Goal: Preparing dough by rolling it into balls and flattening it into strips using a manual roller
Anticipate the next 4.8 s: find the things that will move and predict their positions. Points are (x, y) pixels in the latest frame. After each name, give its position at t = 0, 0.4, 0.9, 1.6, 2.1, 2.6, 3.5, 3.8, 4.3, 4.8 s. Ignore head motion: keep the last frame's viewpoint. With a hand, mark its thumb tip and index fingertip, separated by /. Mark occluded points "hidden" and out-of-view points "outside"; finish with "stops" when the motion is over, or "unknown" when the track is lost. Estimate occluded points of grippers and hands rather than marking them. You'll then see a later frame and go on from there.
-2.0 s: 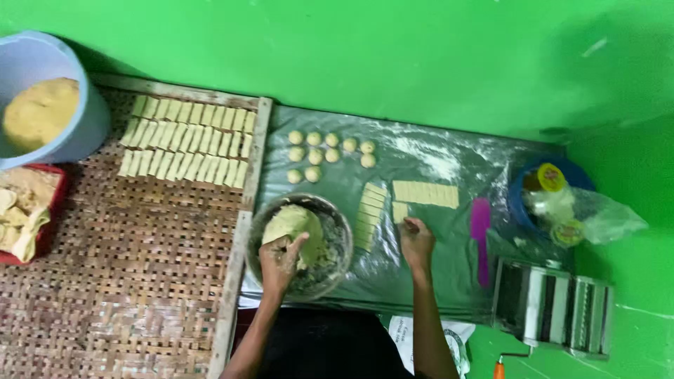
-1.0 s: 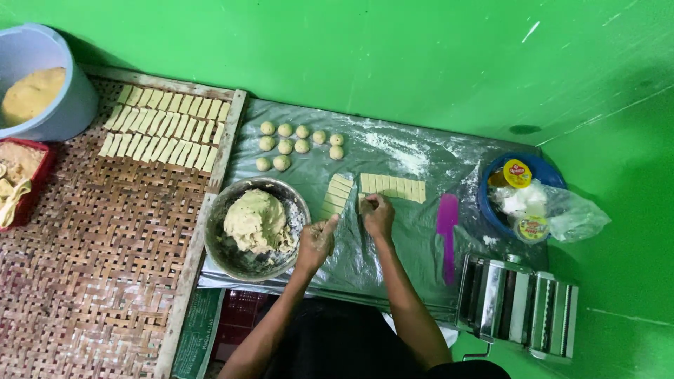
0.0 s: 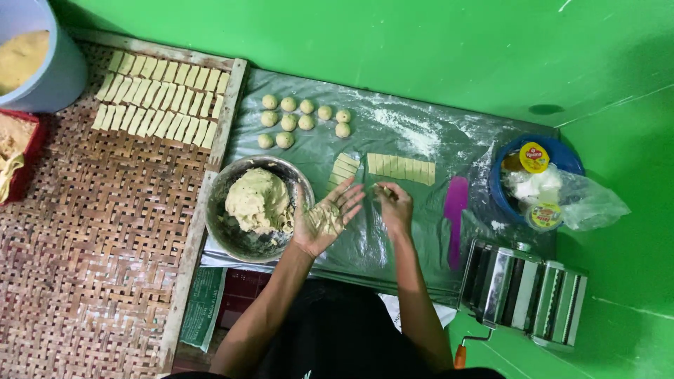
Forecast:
pale dough strip: (377, 189) (365, 187) (242, 180) (120, 145) (88, 106) (104, 102) (80, 100) stops
pale dough strip: (378, 198) (369, 200) (248, 191) (115, 151) hidden hidden (78, 120) (103, 140) (148, 176) (143, 188)
left hand: (293, 182)/(352, 178) (325, 188)/(334, 199) (221, 179)/(224, 196) (113, 155)/(112, 145) (80, 116)/(93, 122) (115, 125)/(117, 131) (18, 130)/(82, 115) (97, 153)/(135, 132) (158, 183)/(158, 167) (172, 197)/(154, 180)
right hand: (375, 191)/(377, 187) (367, 193)/(369, 186) (246, 185)/(248, 177) (108, 134)/(105, 126) (87, 96)/(83, 89) (85, 85)/(81, 84) (99, 107)/(107, 115) (140, 180)/(139, 168) (185, 199)/(176, 210) (184, 216)/(179, 227)

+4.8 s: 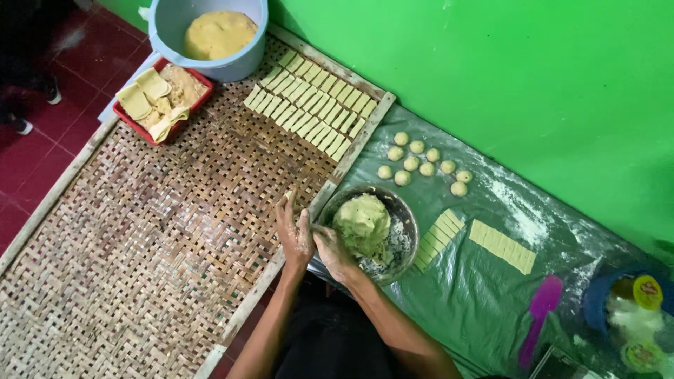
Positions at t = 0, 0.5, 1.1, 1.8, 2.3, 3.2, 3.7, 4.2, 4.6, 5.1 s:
pale dough strip: (289, 195) (288, 184) (272, 183) (305, 189) (314, 187) (329, 184) (327, 176) stops
left hand: (307, 210)/(297, 190) (304, 202)/(299, 182) (274, 183)/(276, 170) (309, 190)/(313, 185) (319, 192)/(318, 181) (322, 196)/(323, 193) (322, 182)/(321, 182) (322, 181)/(319, 186) (314, 199)/(310, 195) (373, 233)/(373, 236)
right hand: (308, 228)/(302, 236) (301, 226)/(302, 227) (312, 224)/(310, 221) (350, 218)/(343, 210) (356, 238)/(350, 228) (336, 182)/(335, 172) (333, 175)/(333, 172) (331, 174)/(331, 172) (378, 172)/(376, 166) (482, 296)/(474, 286)

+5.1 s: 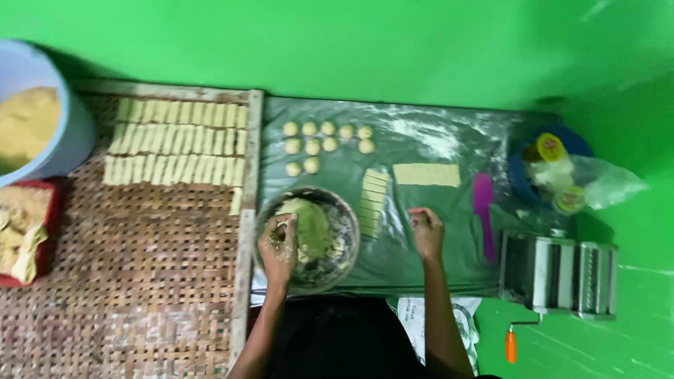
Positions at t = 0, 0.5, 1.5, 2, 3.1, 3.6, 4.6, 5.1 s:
pale dough strip: (456, 175) (456, 175) (430, 168) (427, 163) (361, 253) (242, 243) (208, 181) (207, 181)
pale dough strip: (449, 175) (449, 175) (449, 175) (449, 175) (356, 246) (228, 248) (192, 193) (189, 191)
left hand: (294, 219)/(295, 221) (371, 231)/(369, 229) (382, 245)/(381, 240) (374, 249)/(373, 244) (352, 245)/(357, 230) (248, 256)/(239, 243) (205, 195)/(198, 195) (201, 193)/(196, 195)
right hand: (420, 216)/(411, 212) (433, 198)/(429, 191) (429, 164)/(430, 161) (427, 160)/(426, 157) (362, 249)/(361, 240) (233, 240)/(233, 230) (204, 175)/(200, 169) (203, 173)/(200, 170)

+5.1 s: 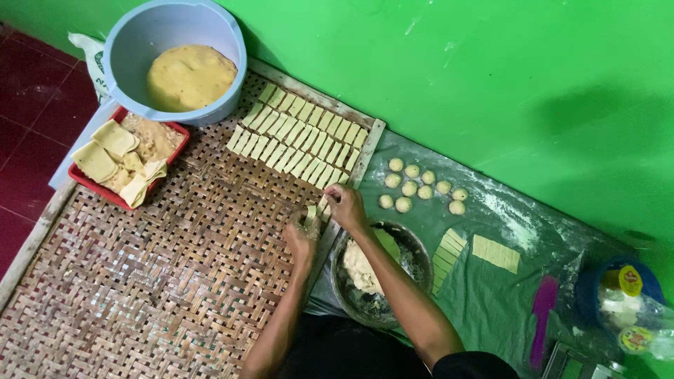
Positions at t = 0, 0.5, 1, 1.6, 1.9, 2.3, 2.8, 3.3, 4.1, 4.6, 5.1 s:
left hand: (320, 217)/(313, 215) (314, 215)/(307, 214) (312, 215)/(310, 211) (306, 212)/(303, 210) (307, 209)/(304, 207) (309, 213)/(307, 212) (313, 221)/(315, 214) (309, 224)/(302, 215) (388, 262)/(389, 259) (432, 291)/(436, 285) (436, 293)/(441, 288)
right hand: (326, 199)/(324, 195) (330, 191)/(330, 189) (320, 204)/(316, 196) (316, 197)/(315, 194) (319, 197)/(316, 194) (349, 183)/(347, 179) (418, 229)/(420, 223) (453, 258)/(452, 252) (511, 254)/(516, 244) (506, 249)/(511, 245) (513, 253)/(512, 251)

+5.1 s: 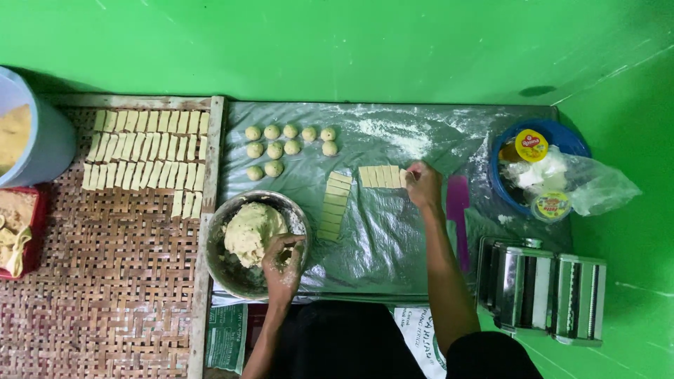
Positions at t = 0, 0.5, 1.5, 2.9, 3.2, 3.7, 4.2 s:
pale dough strip: (410, 177) (378, 211) (150, 205) stops
pale dough strip: (403, 178) (369, 209) (122, 222) (137, 202) (131, 201) (145, 198) (150, 196)
left hand: (301, 243)/(303, 237) (308, 250)/(309, 228) (139, 218)/(141, 224) (133, 206)/(145, 204) (121, 207)/(130, 208) (134, 209)/(131, 209) (137, 208)/(134, 210)
right hand: (407, 175)/(407, 174) (381, 216)/(379, 215) (153, 204)/(148, 194) (133, 199)/(127, 195) (138, 193)/(136, 189) (149, 187)/(148, 186) (148, 185)/(144, 183)

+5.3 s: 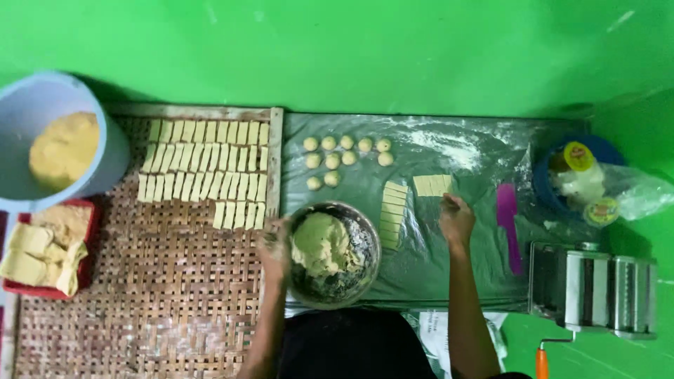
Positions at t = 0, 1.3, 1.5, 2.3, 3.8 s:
pale dough strip: (448, 184) (464, 183) (475, 186) (304, 252) (210, 202)
pale dough strip: (439, 185) (458, 183) (471, 185) (297, 255) (177, 217)
left hand: (283, 212)/(294, 224) (412, 248)/(412, 251) (417, 246)/(415, 240) (309, 258)/(309, 261) (196, 210)/(190, 216)
right hand: (441, 204)/(443, 197) (464, 182)/(458, 175) (468, 188)/(467, 187) (315, 255)/(310, 248) (214, 194)/(209, 190)

